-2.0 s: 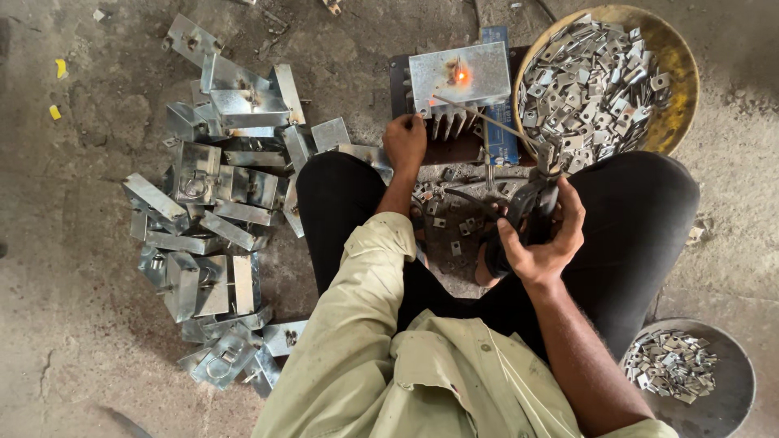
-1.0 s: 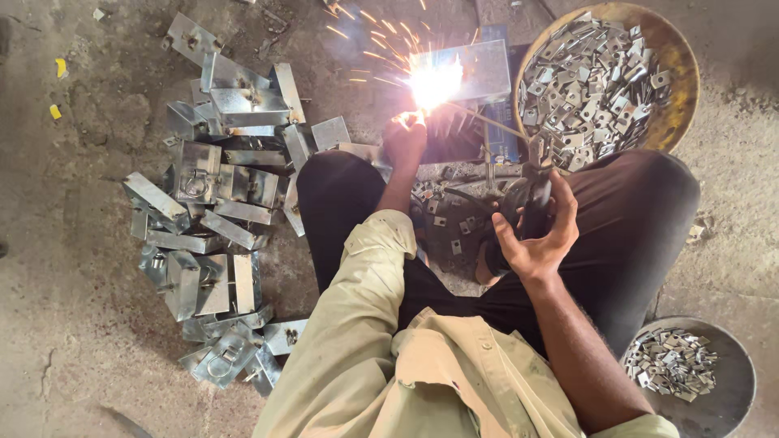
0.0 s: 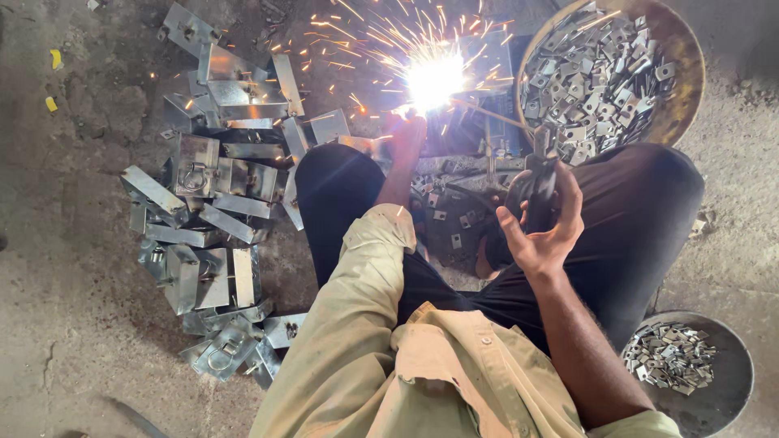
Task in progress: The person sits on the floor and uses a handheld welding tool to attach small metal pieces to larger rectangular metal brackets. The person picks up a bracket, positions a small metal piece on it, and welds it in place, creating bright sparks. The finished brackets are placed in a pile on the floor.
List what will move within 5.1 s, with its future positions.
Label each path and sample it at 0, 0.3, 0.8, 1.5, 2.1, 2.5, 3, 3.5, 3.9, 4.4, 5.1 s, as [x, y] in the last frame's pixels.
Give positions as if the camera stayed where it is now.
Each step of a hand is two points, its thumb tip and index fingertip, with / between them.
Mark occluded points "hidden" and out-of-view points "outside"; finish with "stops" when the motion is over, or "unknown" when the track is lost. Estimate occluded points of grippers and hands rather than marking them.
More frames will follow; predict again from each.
black welding electrode holder: [538, 185] [597, 172] [583, 172] [595, 167] [539, 179] [526, 187] [519, 174] [526, 170] [532, 165] [600, 155] [713, 165]
rectangular metal bracket: [463, 66] [463, 66] [460, 74] [449, 71] [412, 55] [412, 55] [408, 51] [406, 52] [406, 52] [422, 57] [468, 64]
small metal tab with hole: [420, 108] [420, 108] [421, 108] [498, 91] hidden hidden hidden hidden hidden [466, 21] [505, 21]
left hand: [418, 114]/[406, 114] [417, 113]/[413, 113] [415, 50]/[392, 34] [434, 118]/[437, 111] [414, 93]/[415, 84] [414, 91]/[417, 85] [415, 95]/[416, 87] [412, 98]/[412, 92] [410, 97]/[411, 90] [451, 97]/[444, 89] [560, 111]/[567, 89]
right hand: [502, 209]/[561, 166] [573, 183]/[634, 153] [577, 187]/[594, 151] [566, 190]/[619, 155] [505, 209]/[550, 174] [497, 215]/[541, 170] [494, 214]/[537, 160] [499, 212]/[546, 156] [501, 211]/[551, 155] [543, 195]/[632, 164] [637, 187]/[738, 189]

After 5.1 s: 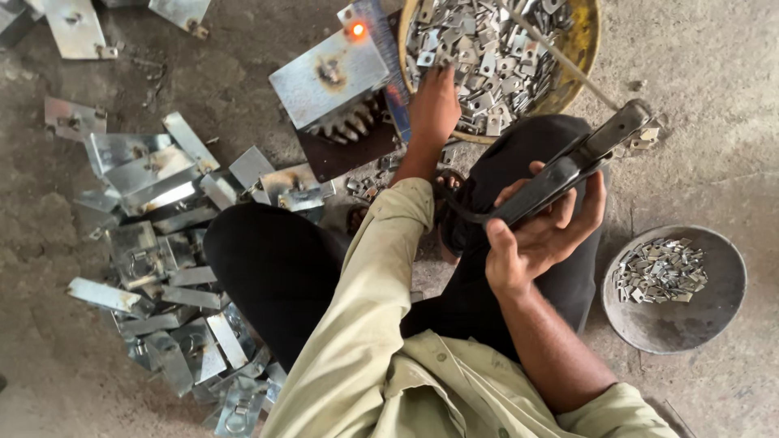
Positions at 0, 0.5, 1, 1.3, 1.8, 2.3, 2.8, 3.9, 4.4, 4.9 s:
black welding electrode holder: [566, 168] [560, 163] [471, 197] [430, 221] [420, 229] [421, 229] [418, 227] [406, 229] [444, 211] [450, 210]
rectangular metal bracket: [329, 75] [329, 75] [329, 75] [329, 75] [329, 75] [329, 75] [329, 75] [329, 75] [329, 75] [328, 96]
small metal tab with hole: [347, 17] [347, 17] [347, 17] [347, 17] [347, 17] [347, 17] [347, 17] [347, 17] [347, 17] [288, 53]
small metal tab with hole: hidden [424, 62] [306, 158] [307, 142] [309, 139] [309, 133] [313, 145] hidden [317, 138] [366, 134]
left hand: [451, 93]/[450, 67] [439, 97]/[431, 79] [307, 165]/[303, 160] [309, 149]/[301, 147] [308, 147]/[314, 149] [307, 145]/[311, 148] [310, 146]/[313, 148] [318, 141]/[313, 143] [295, 124]/[280, 119] [279, 123]/[292, 123]
right hand: [498, 216]/[601, 182] [491, 219]/[589, 175] [429, 248]/[503, 192] [400, 266]/[458, 210] [399, 268]/[438, 214] [403, 273]/[439, 215] [402, 269]/[433, 215] [395, 272]/[416, 224] [411, 258]/[473, 204] [415, 255]/[482, 202]

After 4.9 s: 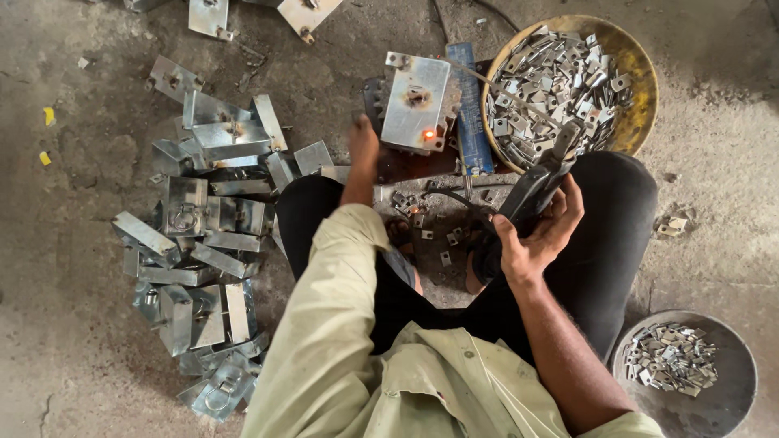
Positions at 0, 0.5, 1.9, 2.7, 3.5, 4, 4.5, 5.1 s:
black welding electrode holder: [538, 180] [552, 182] [484, 184] [492, 183] [530, 187] [526, 198] [509, 206] hidden
rectangular metal bracket: [415, 102] [414, 77] [376, 78] [375, 76] [387, 91] hidden hidden hidden
left hand: [367, 113]/[374, 118] [391, 116]/[393, 108] [388, 113]/[389, 110] [386, 113]/[389, 112] [391, 108]/[392, 104] outside [280, 290]/[274, 283] [340, 331]/[330, 329]
right hand: [496, 214]/[567, 180] [506, 216]/[580, 184] [467, 221]/[502, 170] [470, 220]/[507, 168] [489, 209]/[553, 169] [487, 221]/[550, 183] [474, 224]/[538, 186] [496, 192]/[509, 191]

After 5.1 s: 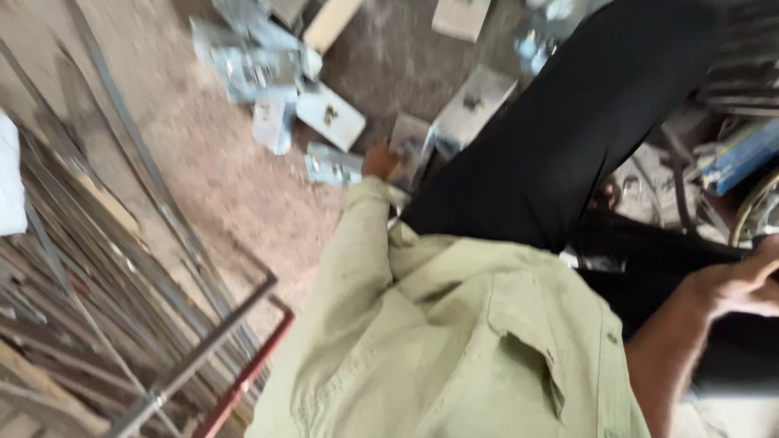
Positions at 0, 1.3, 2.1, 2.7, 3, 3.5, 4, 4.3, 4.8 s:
rectangular metal bracket: [410, 146] [420, 156] outside outside stops
left hand: [398, 150]/[389, 138] [444, 171]/[406, 137] outside outside outside outside outside outside/[768, 59] outside/[766, 58]
right hand: [773, 242]/[766, 249] outside outside outside outside outside outside outside outside

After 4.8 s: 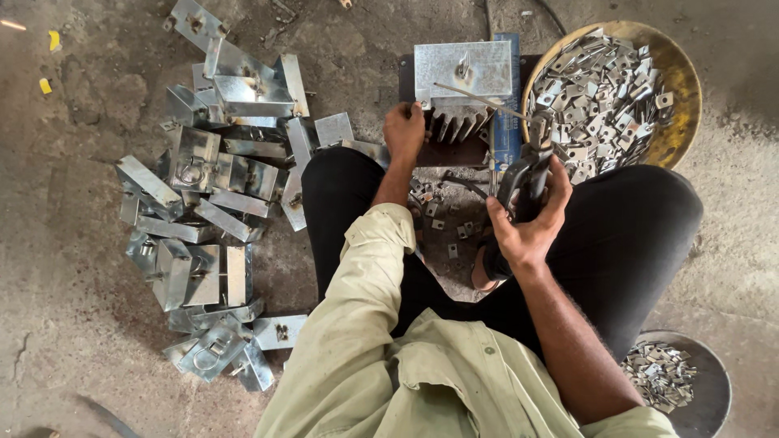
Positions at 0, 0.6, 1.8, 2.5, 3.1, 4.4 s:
black welding electrode holder: [531, 176] [523, 177] [508, 176] [590, 164] [610, 163] [531, 156]
rectangular metal bracket: [463, 71] [463, 71] [463, 71] [463, 72] [447, 85] [417, 50]
small metal tab with hole: [422, 100] [424, 99] hidden [424, 106] [460, 134] hidden
left hand: [417, 102]/[420, 111] [417, 105]/[417, 109] [414, 110]/[398, 110] [414, 62]/[397, 59] [408, 99]/[422, 105] [421, 95]/[411, 83]
right hand: [494, 200]/[557, 160] [486, 199]/[545, 159] [478, 205]/[527, 159] [539, 182]/[622, 165] [554, 178]/[639, 165] [505, 183]/[556, 135]

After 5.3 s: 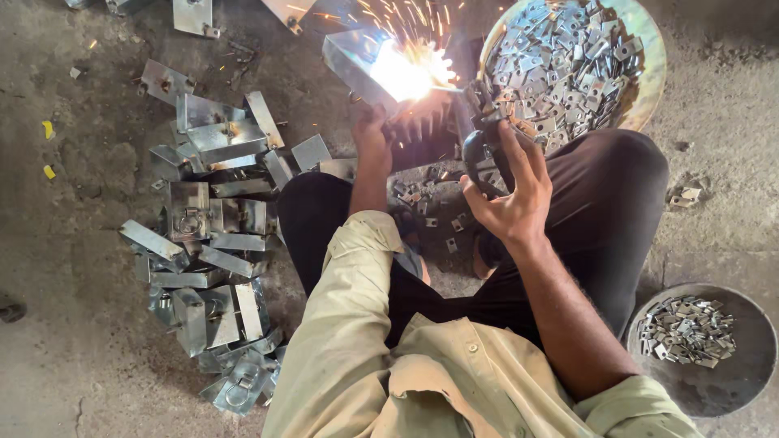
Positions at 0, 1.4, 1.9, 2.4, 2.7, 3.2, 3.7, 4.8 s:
black welding electrode holder: [489, 136] [635, 122] [639, 113] [607, 125] [518, 145] [480, 165] [476, 173] [480, 165]
rectangular metal bracket: [364, 68] [414, 78] stops
small metal tab with hole: hidden hidden hidden [420, 114] [382, 116] [388, 122] stops
left hand: [381, 107]/[380, 104] [490, 110]/[482, 111] [493, 105]/[503, 88] [424, 121]/[421, 117] [390, 122]/[387, 126] [386, 126]/[390, 130] [384, 126]/[386, 127] [386, 128]/[378, 128]
right hand: [471, 180]/[505, 122] [572, 142]/[671, 131] [576, 138]/[671, 123] [547, 154]/[633, 131] [479, 179]/[547, 140] [450, 198]/[498, 151] [448, 202]/[490, 155] [450, 198]/[493, 147]

